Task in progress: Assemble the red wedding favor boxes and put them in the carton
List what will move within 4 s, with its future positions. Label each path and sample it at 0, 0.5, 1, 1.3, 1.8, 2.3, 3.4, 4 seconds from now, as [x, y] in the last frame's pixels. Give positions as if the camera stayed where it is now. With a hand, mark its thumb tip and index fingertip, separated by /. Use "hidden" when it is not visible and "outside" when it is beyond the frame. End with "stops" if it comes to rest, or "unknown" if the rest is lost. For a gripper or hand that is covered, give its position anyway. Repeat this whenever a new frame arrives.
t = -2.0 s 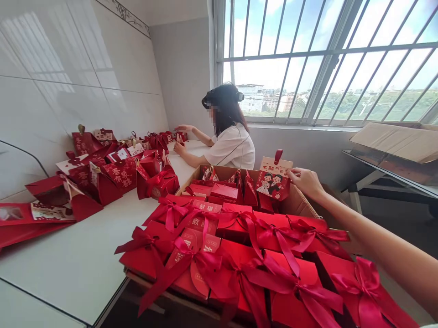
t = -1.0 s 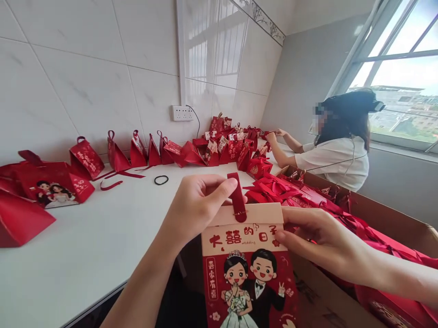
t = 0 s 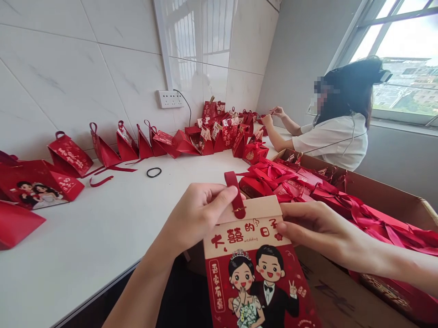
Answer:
red favor box with cream flap and cartoon couple: [255, 266] [250, 267] [240, 239] [274, 273] [236, 247] [250, 259] [248, 270] [294, 285]
left hand: [240, 189]/[245, 203] [212, 167]/[237, 192] [209, 186]/[222, 194] [255, 197]/[254, 183] [223, 179]/[219, 183] [220, 179]/[214, 166] [236, 188]/[231, 173] [280, 206]/[276, 193]
right hand: [274, 228]/[254, 229] [270, 226]/[254, 234] [259, 203]/[246, 202] [242, 214]/[242, 229] [248, 203]/[246, 209] [261, 210]/[270, 229] [245, 206]/[258, 220] [308, 230]/[307, 243]

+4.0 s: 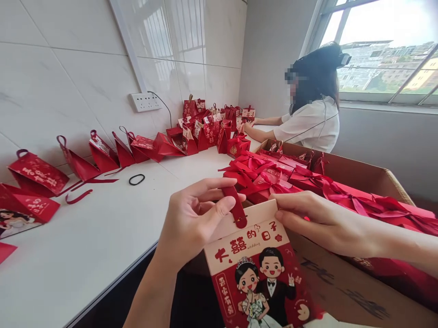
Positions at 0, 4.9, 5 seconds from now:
red favor box with bride and groom picture and gold lettering: [19, 211] outside outside
left hand: [241, 197]/[238, 185] [121, 226]/[117, 228] [119, 226]/[117, 227]
right hand: [272, 216]/[275, 227] outside outside

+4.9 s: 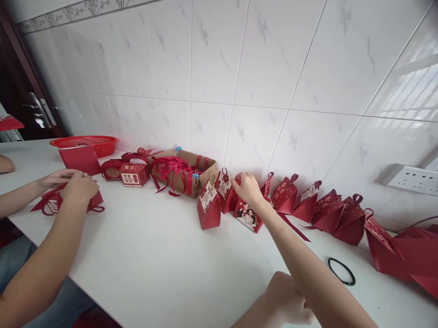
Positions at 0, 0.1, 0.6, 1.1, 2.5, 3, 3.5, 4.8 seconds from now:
red favor box with bride and groom picture and gold lettering: [248, 211] [248, 210] [251, 210] [250, 210] [360, 284] outside outside outside
left hand: [311, 309]/[309, 308] [309, 305]/[309, 305] [303, 301]/[310, 299] [296, 293]/[300, 298] [291, 255]/[293, 264] [422, 320]/[388, 325] [395, 301]/[358, 290] [376, 296]/[372, 306]
right hand: [233, 180]/[235, 179] [238, 177]/[239, 177] [234, 174]/[234, 176] [226, 173]/[232, 175] [399, 246]/[383, 254] outside [391, 313]/[387, 319] [398, 324]/outside

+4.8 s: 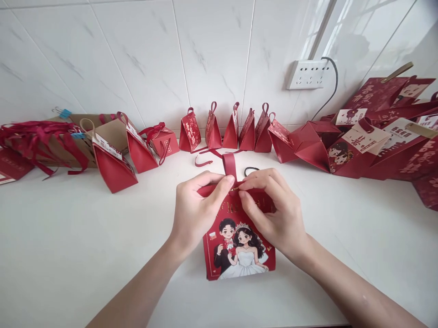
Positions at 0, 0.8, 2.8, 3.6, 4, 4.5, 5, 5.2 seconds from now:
red favor box with bride and groom picture and gold lettering: [239, 235] [241, 234] [274, 205] [239, 188] [242, 188] [275, 188] [267, 181] [279, 199]
left hand: [233, 176]/[233, 186] [235, 178]/[238, 188] [259, 243]/[257, 175] [214, 171]/[234, 185] [211, 173]/[237, 183] [243, 196]/[248, 166] [258, 219]/[256, 177] [273, 248]/[272, 202]
right hand: [247, 190]/[242, 194] [243, 188]/[245, 190] [284, 152]/[269, 172] [268, 173]/[283, 128] [273, 173]/[286, 129] unknown

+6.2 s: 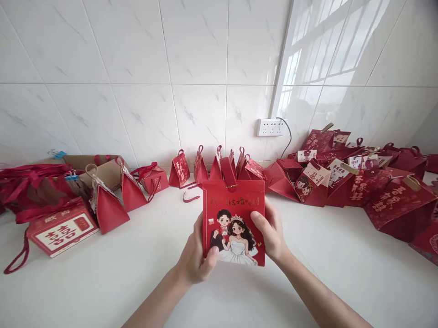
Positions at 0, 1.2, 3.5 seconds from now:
red favor box with bride and groom picture and gold lettering: [234, 223] [227, 255] [225, 225]
left hand: [217, 246]/[211, 211] [203, 205]/[209, 203] [191, 208]/[212, 202]
right hand: [250, 209]/[243, 204] [230, 231]/[224, 229] [237, 204]/[220, 212]

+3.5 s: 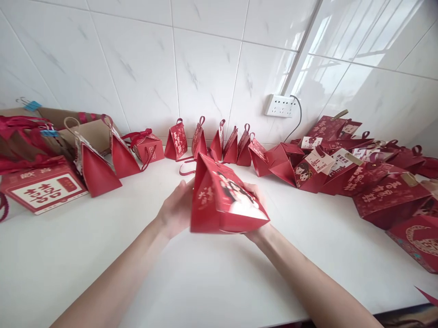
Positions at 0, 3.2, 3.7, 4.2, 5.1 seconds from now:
red favor box with white flap and gold loop handle: [97, 170] [97, 170] [97, 170] [97, 170] [83, 162]

